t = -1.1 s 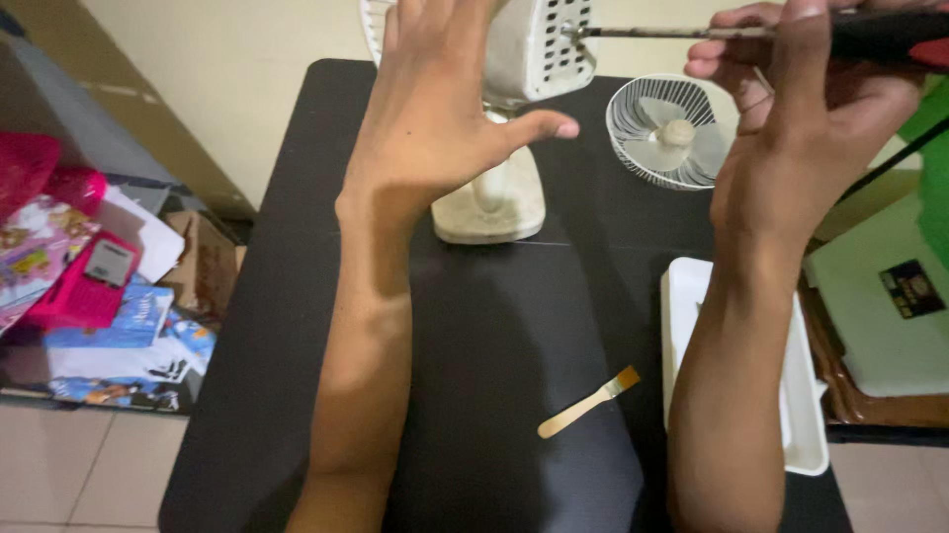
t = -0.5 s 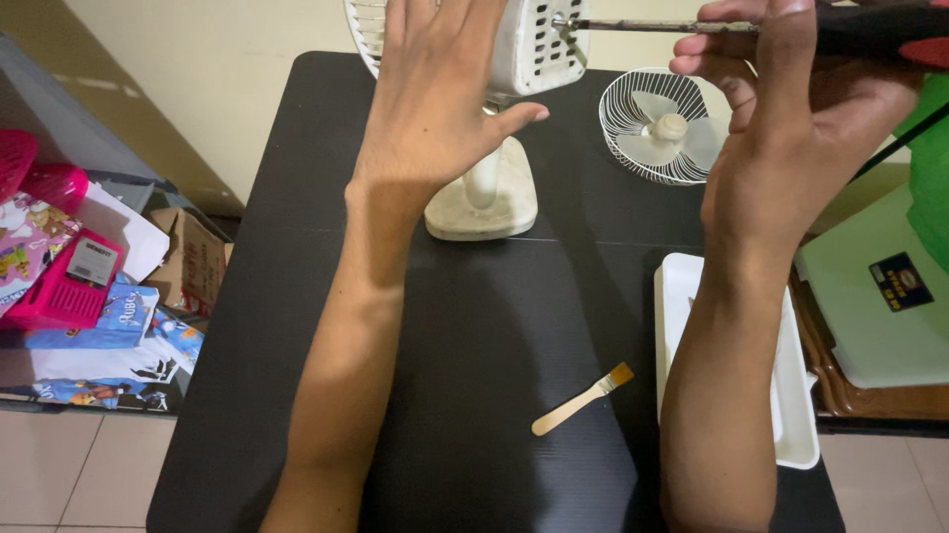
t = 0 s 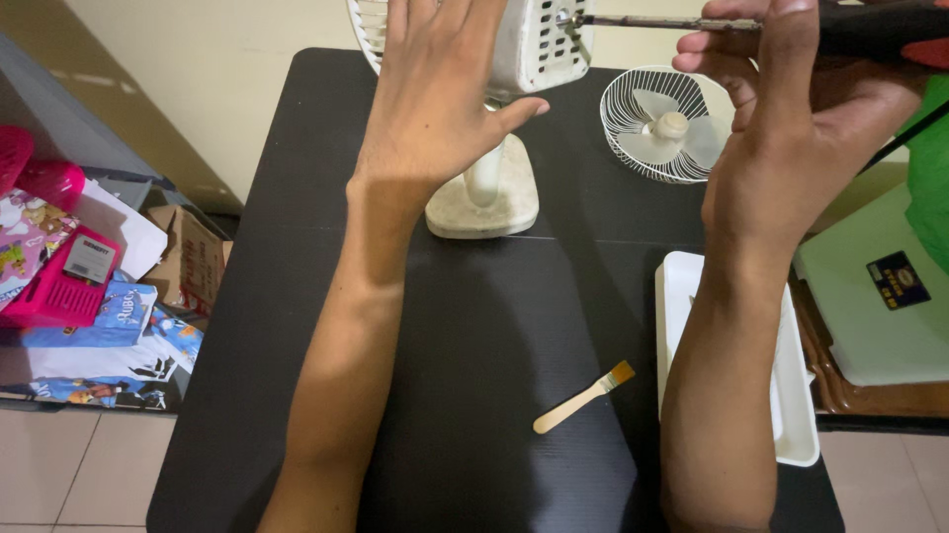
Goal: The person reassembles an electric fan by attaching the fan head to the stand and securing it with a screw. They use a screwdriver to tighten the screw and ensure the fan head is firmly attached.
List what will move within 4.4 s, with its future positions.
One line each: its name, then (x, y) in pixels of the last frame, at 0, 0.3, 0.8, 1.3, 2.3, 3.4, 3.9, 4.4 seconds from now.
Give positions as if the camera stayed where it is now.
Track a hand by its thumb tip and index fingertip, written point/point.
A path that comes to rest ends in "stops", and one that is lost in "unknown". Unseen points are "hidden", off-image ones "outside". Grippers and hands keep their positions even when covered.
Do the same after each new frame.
black and red screwdriver: (827, 28) (824, 31) (798, 33) (802, 30) (818, 33) (778, 20) (781, 36) (771, 51)
left hand: (541, 104)/outside (541, 106)/outside (541, 107)/outside (540, 104)/outside (514, 99)/outside (506, 98)/outside (507, 104)/outside (502, 106)/outside
right hand: (789, 25)/(789, 22) (789, 16)/(793, 19) (752, 22)/(740, 20) (735, 18)/(799, 15) (766, 39)/(812, 9) (818, 47)/(801, 37) (874, 102)/(807, 114) (865, 137)/(860, 119)

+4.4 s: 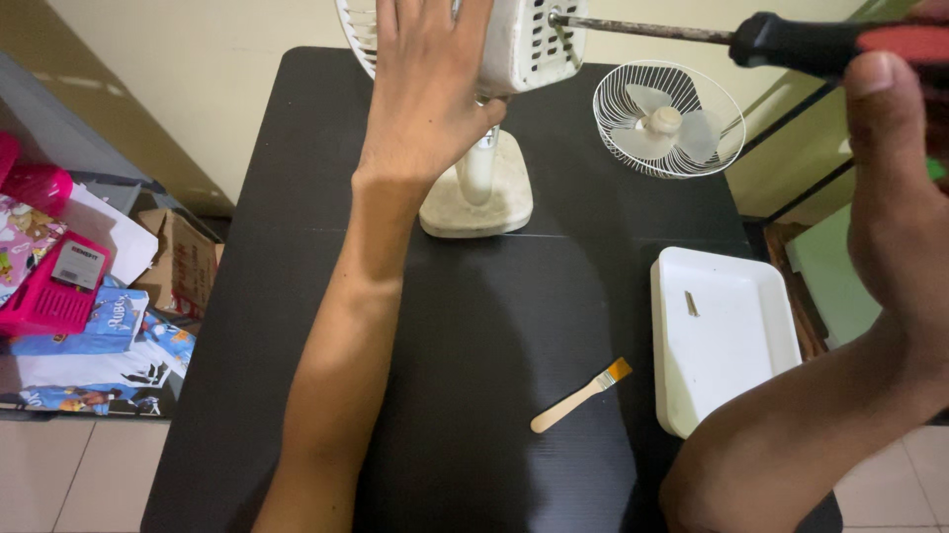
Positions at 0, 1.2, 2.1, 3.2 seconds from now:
right hand: (859, 126)/(854, 108) (893, 113)/(855, 104) (907, 105)/(857, 109) (892, 69)/(919, 33)

